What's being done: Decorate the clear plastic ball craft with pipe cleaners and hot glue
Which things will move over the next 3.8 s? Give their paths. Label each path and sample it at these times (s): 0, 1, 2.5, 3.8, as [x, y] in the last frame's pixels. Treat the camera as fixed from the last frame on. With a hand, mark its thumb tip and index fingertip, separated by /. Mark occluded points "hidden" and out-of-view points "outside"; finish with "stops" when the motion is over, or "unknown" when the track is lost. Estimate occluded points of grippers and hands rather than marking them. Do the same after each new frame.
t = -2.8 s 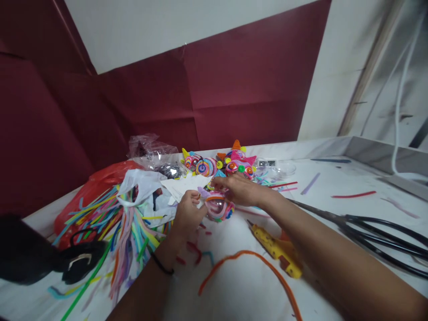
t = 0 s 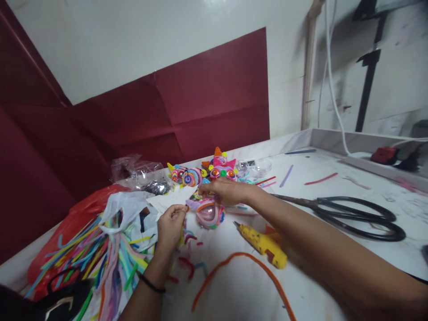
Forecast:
left hand: [186, 209]/[185, 211] [174, 211]/[175, 214] [203, 223]/[199, 210] [214, 233]/[204, 207]

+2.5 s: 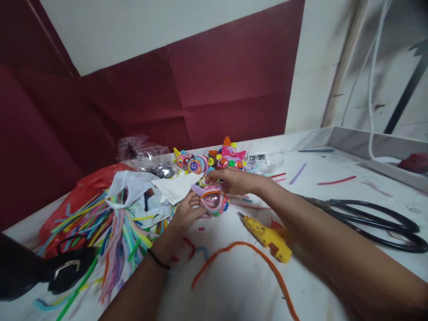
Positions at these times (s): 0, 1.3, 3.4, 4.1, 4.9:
left hand: [207, 209]/[203, 196] [216, 219]/[208, 194] [219, 215]/[194, 187] [219, 214]/[193, 186] [219, 212]/[195, 189]
right hand: [224, 188]/[206, 185] [226, 188]/[207, 184] [224, 192]/[207, 185] [221, 193]/[208, 185] [220, 197]/[210, 184]

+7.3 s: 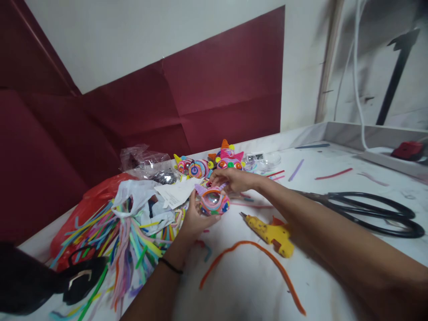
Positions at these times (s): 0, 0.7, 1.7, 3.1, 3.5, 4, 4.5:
left hand: [222, 216]/[196, 189] [214, 217]/[198, 190] [216, 214]/[201, 190] [218, 208]/[201, 192] [208, 201]/[203, 194] [206, 201]/[202, 194] [217, 207]/[203, 192]

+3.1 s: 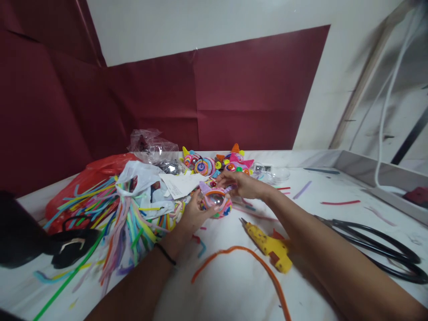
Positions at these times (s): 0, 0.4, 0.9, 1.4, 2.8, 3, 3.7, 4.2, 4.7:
clear plastic ball decorated with pipe cleaners: [215, 201] [216, 202] [217, 201] [215, 201] [215, 203] [214, 203] [209, 199] [207, 197] [211, 201]
left hand: [220, 207]/[204, 189] [211, 199]/[206, 191] [209, 198]/[205, 191] [219, 206]/[206, 189] [222, 200]/[208, 184] [220, 200]/[207, 183] unknown
right hand: [226, 198]/[217, 186] [225, 199]/[218, 186] [225, 199]/[218, 186] [224, 199]/[216, 186] [224, 199]/[213, 185] [223, 199]/[211, 185] [228, 169]/[223, 160] [280, 236]/[257, 227] [279, 254]/[260, 230]

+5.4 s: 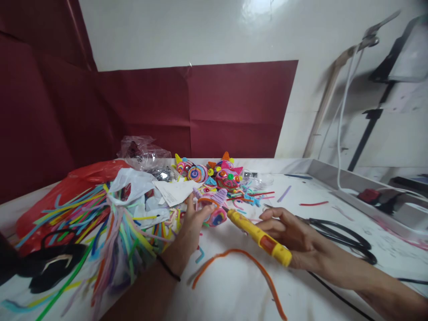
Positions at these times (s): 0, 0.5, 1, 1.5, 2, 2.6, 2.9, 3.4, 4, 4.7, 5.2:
yellow hot glue gun: [259, 236] [258, 235] [258, 232] [259, 233] [258, 234] [257, 234] [257, 234] [257, 235] [259, 238] [260, 245] [262, 260]
left hand: [212, 204]/[199, 188] [217, 206]/[206, 189] [218, 208]/[207, 189] [218, 209]/[206, 191] [218, 210]/[206, 191] [220, 211]/[207, 190] [219, 211]/[206, 191] [220, 211]/[207, 191] [220, 212]/[207, 193] [219, 212]/[206, 192] [217, 210]/[202, 192]
right hand: [270, 249]/[261, 225] [269, 250]/[261, 223] [270, 248]/[259, 220] [271, 248]/[259, 221] [269, 246]/[260, 221] [269, 247]/[264, 221] [269, 247]/[267, 223] [271, 248]/[265, 220] [270, 249]/[265, 221] [275, 253]/[266, 230] [281, 270]/[268, 255]

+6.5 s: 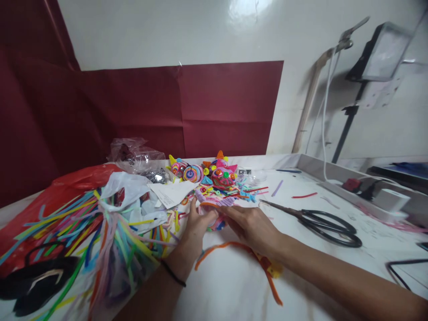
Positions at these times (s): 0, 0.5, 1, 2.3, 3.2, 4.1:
left hand: [217, 213]/[199, 193] [214, 217]/[199, 195] [216, 207]/[196, 189] [217, 206]/[191, 186] [216, 208]/[196, 187] [212, 205]/[198, 190]
right hand: [228, 218]/[216, 212] [228, 219]/[216, 214] [228, 211]/[232, 204] [217, 208]/[226, 190] [218, 206]/[228, 191] [222, 207]/[231, 190]

